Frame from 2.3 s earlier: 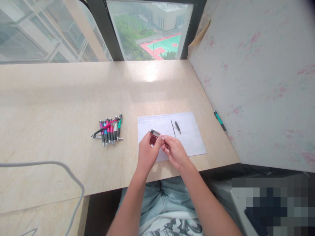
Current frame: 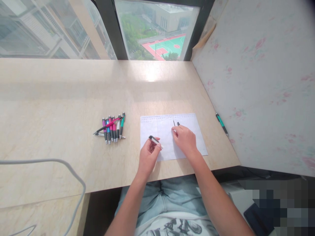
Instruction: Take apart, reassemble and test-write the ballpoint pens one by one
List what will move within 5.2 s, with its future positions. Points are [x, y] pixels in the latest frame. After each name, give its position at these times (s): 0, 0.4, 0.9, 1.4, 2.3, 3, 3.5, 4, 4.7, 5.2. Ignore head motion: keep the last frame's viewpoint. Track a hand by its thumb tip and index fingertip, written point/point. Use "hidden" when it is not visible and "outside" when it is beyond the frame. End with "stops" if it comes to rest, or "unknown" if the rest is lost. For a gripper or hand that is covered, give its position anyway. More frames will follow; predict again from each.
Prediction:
white pen barrel with black clip: [155, 140] [154, 140] [154, 140] [152, 141] [156, 140] [165, 127] [165, 130] [165, 130] [164, 130] [163, 139]
left hand: [161, 144]/[160, 140] [157, 142]/[146, 133] [155, 142]/[150, 135] [153, 141]/[150, 136] [159, 144]/[151, 134] [168, 131]/[164, 122] [164, 163]/[161, 172] [166, 162]/[162, 171] [159, 147]/[160, 146] [165, 140]/[164, 144]
right hand: [175, 132]/[172, 131] [166, 144]/[162, 141] [163, 148]/[160, 147] [163, 150]/[159, 149] [164, 148]/[160, 145] [180, 147]/[175, 145] [181, 160]/[188, 172] [177, 159]/[182, 169] [166, 137]/[168, 135] [169, 148]/[168, 146]

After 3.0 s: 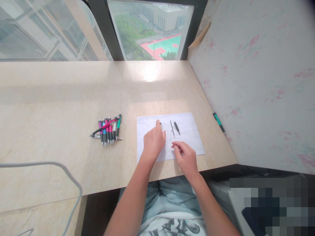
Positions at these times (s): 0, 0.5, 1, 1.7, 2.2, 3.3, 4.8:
white pen barrel with black clip: [161, 128] [162, 131] [162, 131] [161, 130] [158, 140] [154, 141] [162, 145]
left hand: [165, 132]/[161, 123] [160, 164]/[158, 173] [162, 163]/[158, 172] [155, 147]/[156, 147] [160, 141]/[161, 144] [156, 142]/[158, 143] [164, 146]/[163, 143]
right hand: [177, 147]/[172, 145] [177, 161]/[184, 172] [173, 159]/[179, 170] [162, 137]/[165, 136] [165, 148]/[164, 147] [172, 129]/[170, 131] [173, 148]/[171, 148]

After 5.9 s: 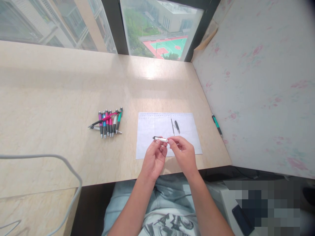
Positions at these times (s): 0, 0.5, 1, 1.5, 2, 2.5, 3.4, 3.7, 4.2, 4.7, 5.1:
white pen barrel with black clip: [161, 139] [159, 138] [158, 139] [158, 139] [157, 138] [161, 139] [162, 140] [156, 137] stops
thin ink refill: [173, 127] [173, 127] [168, 127] [166, 131] [183, 144] [180, 144] [179, 141] [170, 137] [165, 136] [166, 135] [169, 137]
left hand: [160, 141]/[161, 138] [159, 140]/[160, 138] [159, 140]/[159, 138] [160, 141]/[159, 137] [160, 141]/[158, 138] [163, 141]/[162, 138] [165, 141]/[164, 139] [157, 139]/[157, 137] stops
right hand: [170, 141]/[167, 142] [174, 141]/[172, 142] [173, 135]/[172, 134] [174, 137]/[171, 138] [193, 147]/[192, 144] [185, 145]/[183, 147] [181, 140]/[181, 145] [176, 141]/[173, 138] [175, 126]/[175, 130] [178, 133]/[177, 130] [183, 135]/[183, 134]

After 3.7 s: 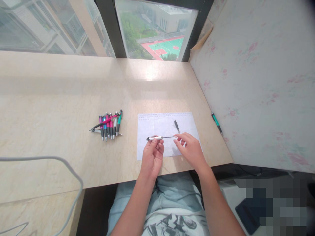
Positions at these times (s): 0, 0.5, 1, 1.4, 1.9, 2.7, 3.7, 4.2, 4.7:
black pen grip with metal tip: [177, 126] [177, 126] [177, 126] [177, 126] [177, 126] [177, 126] [184, 134] [176, 140] [174, 141]
right hand: [175, 140]/[173, 138] [175, 126]/[174, 130] [177, 133]/[176, 130] [182, 135]/[182, 134] [178, 138]/[178, 136] [178, 134]/[178, 132] [191, 137]/[190, 133] [183, 141]/[181, 138] [180, 141]/[179, 139]

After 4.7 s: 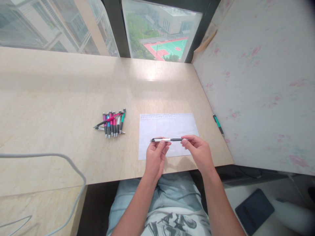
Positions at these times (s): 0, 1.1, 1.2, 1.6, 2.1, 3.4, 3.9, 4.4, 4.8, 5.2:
white pen barrel with black clip: [160, 140] [159, 139] [159, 139] [160, 140] [160, 140] [159, 139] [159, 140] [159, 138] [172, 141] [197, 133]
black pen grip with metal tip: [177, 140] [176, 140] [177, 140] [177, 140] [176, 140] [175, 139] [175, 140] [174, 143] [174, 159] [189, 146]
left hand: [164, 141]/[163, 138] [163, 141]/[162, 138] [164, 141]/[163, 138] [164, 141]/[163, 138] [164, 141]/[163, 138] [163, 140]/[162, 138] [163, 140]/[163, 139] [163, 140]/[163, 138] [173, 144]/[175, 142] [157, 139]/[157, 136]
right hand: [182, 141]/[181, 139] [185, 142]/[183, 141] [185, 141]/[184, 146] [185, 140]/[183, 142] [184, 139]/[181, 142] [183, 138]/[182, 145] [181, 139]/[182, 148] [180, 140]/[181, 153] [175, 141]/[169, 138] [199, 129]/[196, 133]

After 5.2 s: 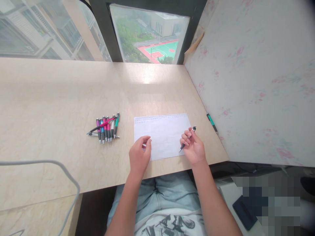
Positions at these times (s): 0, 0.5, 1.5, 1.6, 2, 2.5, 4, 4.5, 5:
white pen barrel with black clip: [190, 133] [198, 134] [198, 135] [198, 136] [196, 134] [165, 122] [159, 124] [169, 120] [172, 121]
black pen grip with metal tip: [183, 147] [184, 144] [185, 144] [183, 144] [182, 143] [151, 120] [149, 125] [155, 121] [170, 136]
left hand: [151, 142]/[152, 139] [145, 143]/[147, 139] [143, 142]/[145, 140] [143, 143]/[145, 140] [143, 143]/[146, 141] [148, 145]/[148, 139] stops
right hand: [192, 130]/[190, 133] [206, 127]/[200, 139] [206, 130]/[203, 139] [206, 131]/[202, 139] [206, 128]/[200, 135] [158, 117]/[150, 120] [147, 119]/[150, 127] [157, 114]/[156, 122] [168, 121]/[174, 114]

